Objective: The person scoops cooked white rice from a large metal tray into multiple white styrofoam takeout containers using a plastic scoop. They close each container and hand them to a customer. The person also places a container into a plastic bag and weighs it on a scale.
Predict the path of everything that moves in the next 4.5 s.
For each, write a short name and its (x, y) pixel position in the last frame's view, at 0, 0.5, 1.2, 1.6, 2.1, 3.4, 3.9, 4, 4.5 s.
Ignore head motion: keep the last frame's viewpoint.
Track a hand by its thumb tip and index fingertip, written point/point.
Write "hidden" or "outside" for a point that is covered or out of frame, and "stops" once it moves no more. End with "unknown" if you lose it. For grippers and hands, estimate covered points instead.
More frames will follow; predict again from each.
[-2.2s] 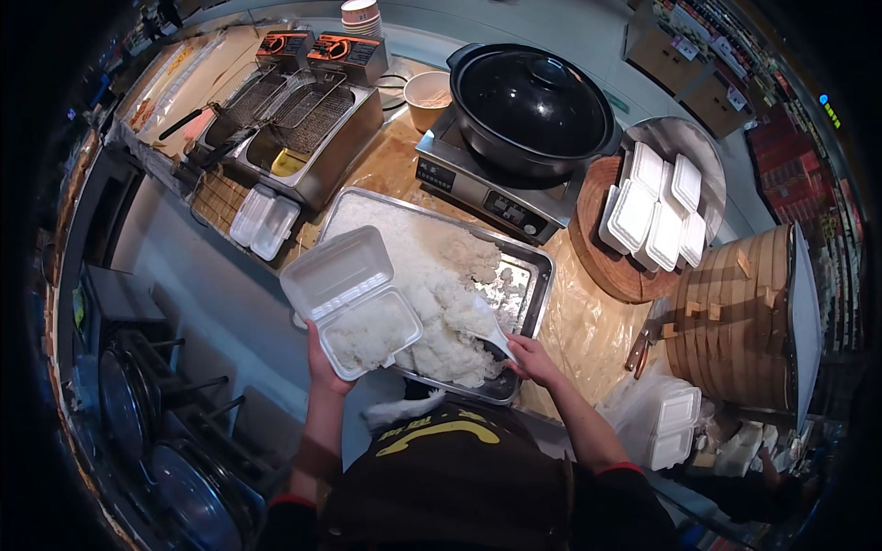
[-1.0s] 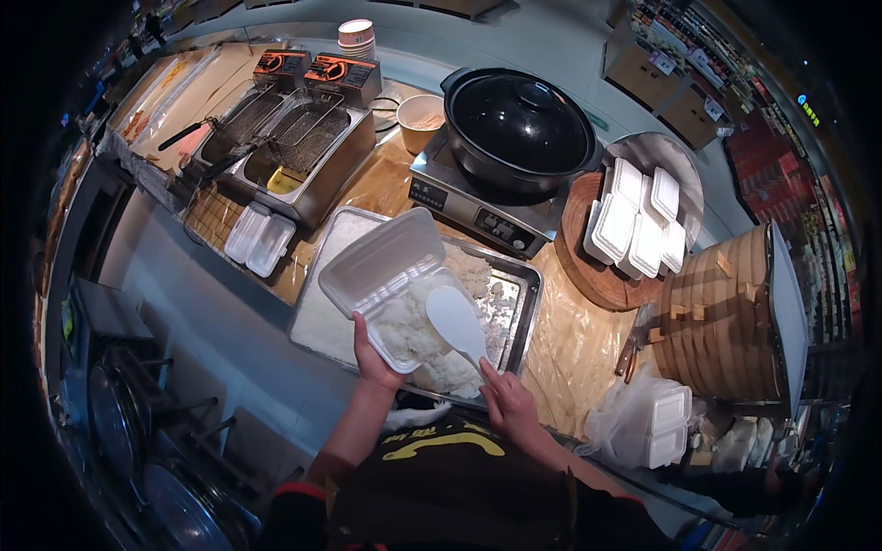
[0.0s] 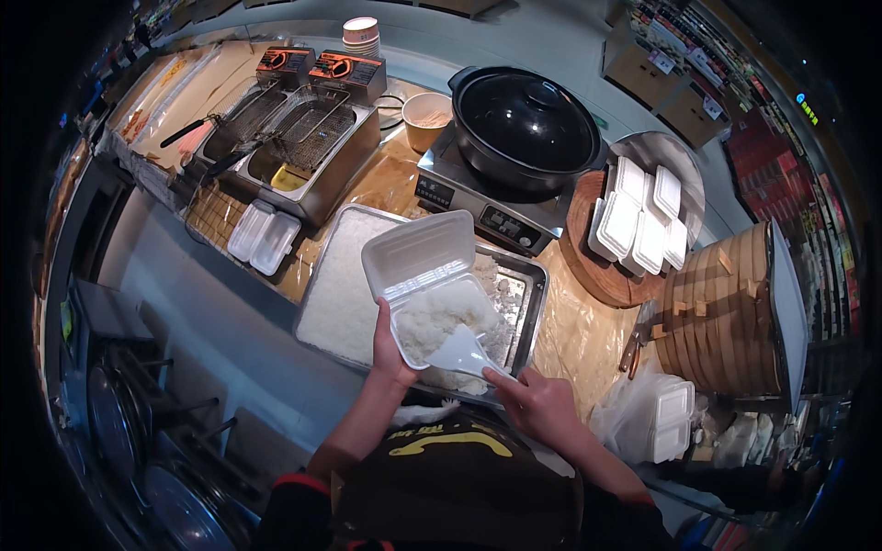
white plastic rice scoop: (464, 355) (445, 355) (430, 352) (497, 346) stops
white styrofoam takeout container: (417, 295) (427, 299) (416, 303) (399, 297) (496, 327) (614, 282) (630, 172) (623, 168) (639, 172)
right hand: (508, 398)/(492, 376) (498, 403)/(484, 380) (484, 404)/(476, 381) (512, 386)/(514, 370) (528, 333)/(518, 305) (604, 306)/(603, 288) (638, 181)/(638, 191) (639, 183)/(638, 193) (529, 356)/(542, 342)

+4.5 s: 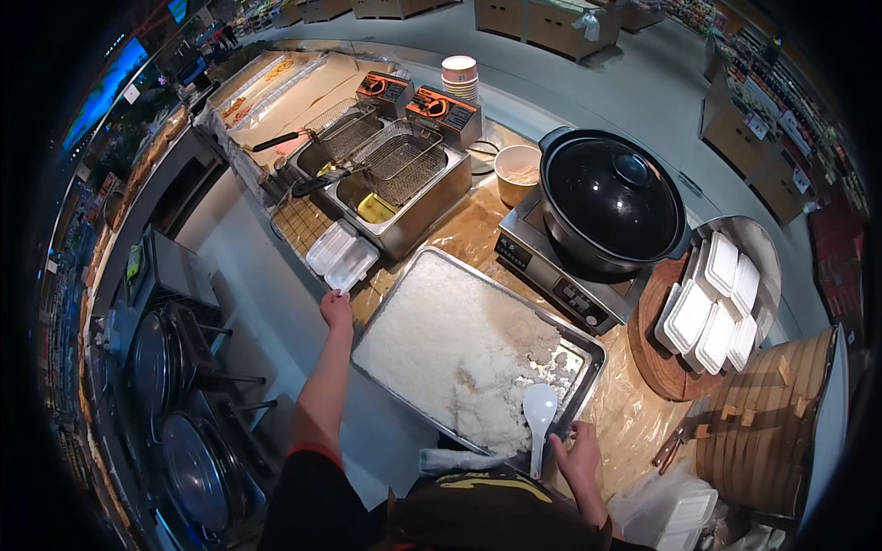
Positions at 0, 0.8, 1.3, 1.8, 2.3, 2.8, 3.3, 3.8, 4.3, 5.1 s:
white plastic rice scoop: (539, 413) (545, 411) (484, 449) (519, 437) (532, 404) (531, 402) (520, 410) (524, 394) (521, 410) (541, 438)
white styrofoam takeout container: (342, 256) (345, 252) (341, 249) (337, 247) (338, 254) (337, 281) (356, 374) (386, 407) (384, 420) (414, 420)
left hand: (350, 293)/(344, 293) (335, 278)/(332, 282) (339, 278)/(336, 279) (331, 271)/(330, 277) (321, 262)/(320, 269) (317, 308)/(320, 294) (339, 396)/(337, 371) (371, 436)/(364, 403) (369, 450)/(367, 420) (389, 443)/(387, 403)
right hand: (565, 433)/(583, 422) (542, 456)/(554, 449) (500, 485)/(508, 466) (523, 477)/(531, 461) (531, 449)/(537, 430) (538, 445)/(532, 423) (545, 450)/(531, 430) (543, 428)/(533, 412) (558, 439)/(536, 425) (571, 467)/(559, 456)

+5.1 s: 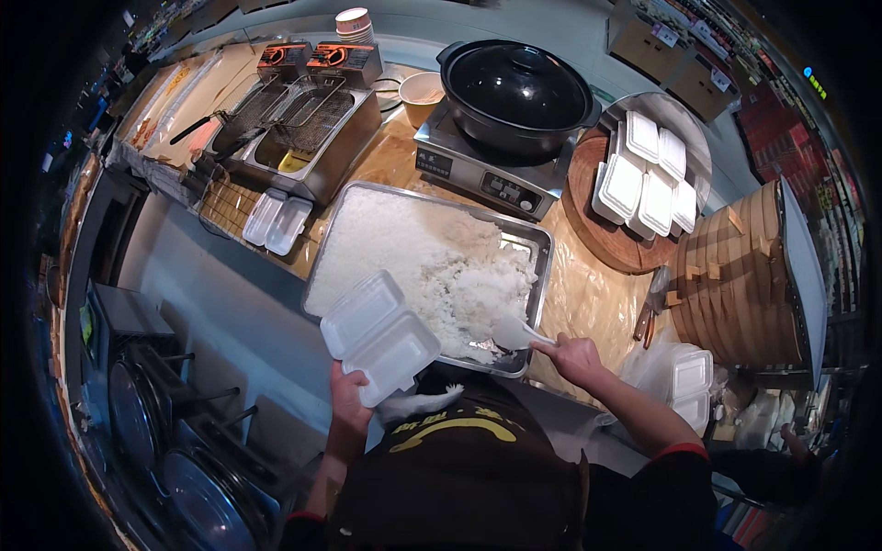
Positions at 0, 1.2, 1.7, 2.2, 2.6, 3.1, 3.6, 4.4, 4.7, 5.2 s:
white plastic rice scoop: (514, 333) (543, 333) (481, 308) (492, 288) (464, 282) (480, 313) (476, 297) (441, 319) (478, 297) (497, 328)
white styrofoam takeout container: (379, 337) (388, 306) (376, 278) (445, 260) (443, 251) (428, 244) (430, 268) (429, 258) (415, 257) (406, 247)
left hand: (365, 381)/(351, 341) (362, 327)/(367, 313) (345, 295)/(350, 287) (399, 268)/(425, 267) (396, 265)/(431, 254) (382, 263)/(427, 251) (377, 274)/(426, 265) (375, 269)/(424, 265) (362, 268)/(414, 258) (353, 265)/(404, 248)
right hand: (554, 355)/(538, 348) (554, 363)/(549, 360) (499, 319)/(494, 312) (515, 318)/(513, 297) (515, 324)/(504, 300) (534, 359)/(521, 333) (528, 349)/(517, 320) (494, 368)/(480, 345) (505, 360)/(505, 332) (513, 371)/(514, 353)

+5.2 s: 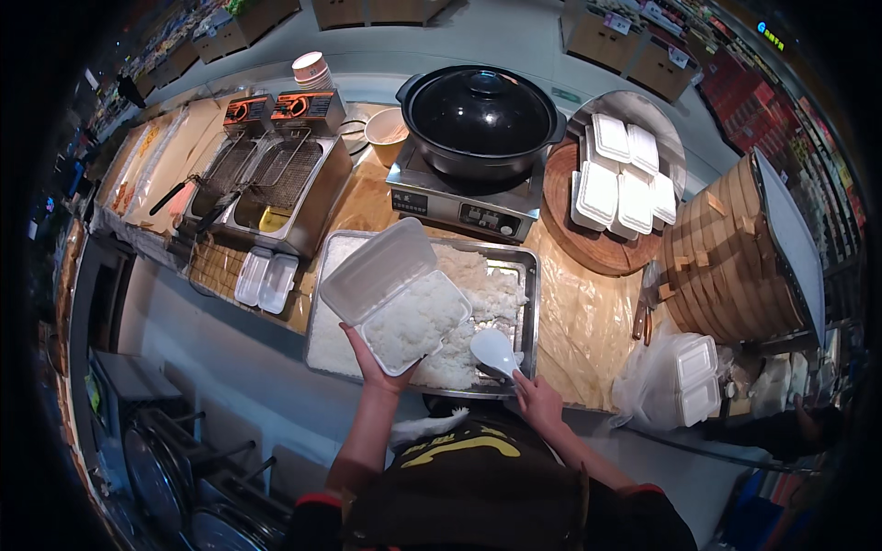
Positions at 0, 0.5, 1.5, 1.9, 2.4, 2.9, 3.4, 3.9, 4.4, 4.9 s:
white plastic rice scoop: (496, 353) (497, 356) (499, 364) (499, 364) (499, 364) (499, 364) (499, 364) (502, 342) (535, 346) (524, 379)
white styrofoam takeout container: (394, 296) (505, 302) (615, 288) (667, 239) (691, 192) (670, 191) (659, 184) stops
white styrofoam takeout container: (266, 280) (266, 280) (266, 280) (266, 280) (266, 280) (266, 280) (261, 288) (272, 289) (264, 297) (306, 334)
left hand: (346, 320)/(392, 295) (424, 315)/(451, 302) (556, 317)/(543, 279) (610, 276)/(606, 243) (611, 259)/(606, 247) (494, 301)/(493, 293) (282, 312)/(277, 315) (276, 308)/(272, 315) (271, 321)/(262, 319) (299, 359)/(308, 350)
right hand: (518, 392)/(517, 375) (505, 312)/(488, 293) (577, 295)/(560, 282) (625, 279)/(622, 267) (679, 212)/(678, 213) (674, 207)/(672, 217) (536, 376)/(542, 361) (532, 378)/(538, 362) (561, 376)/(566, 375) (559, 384)/(562, 394)

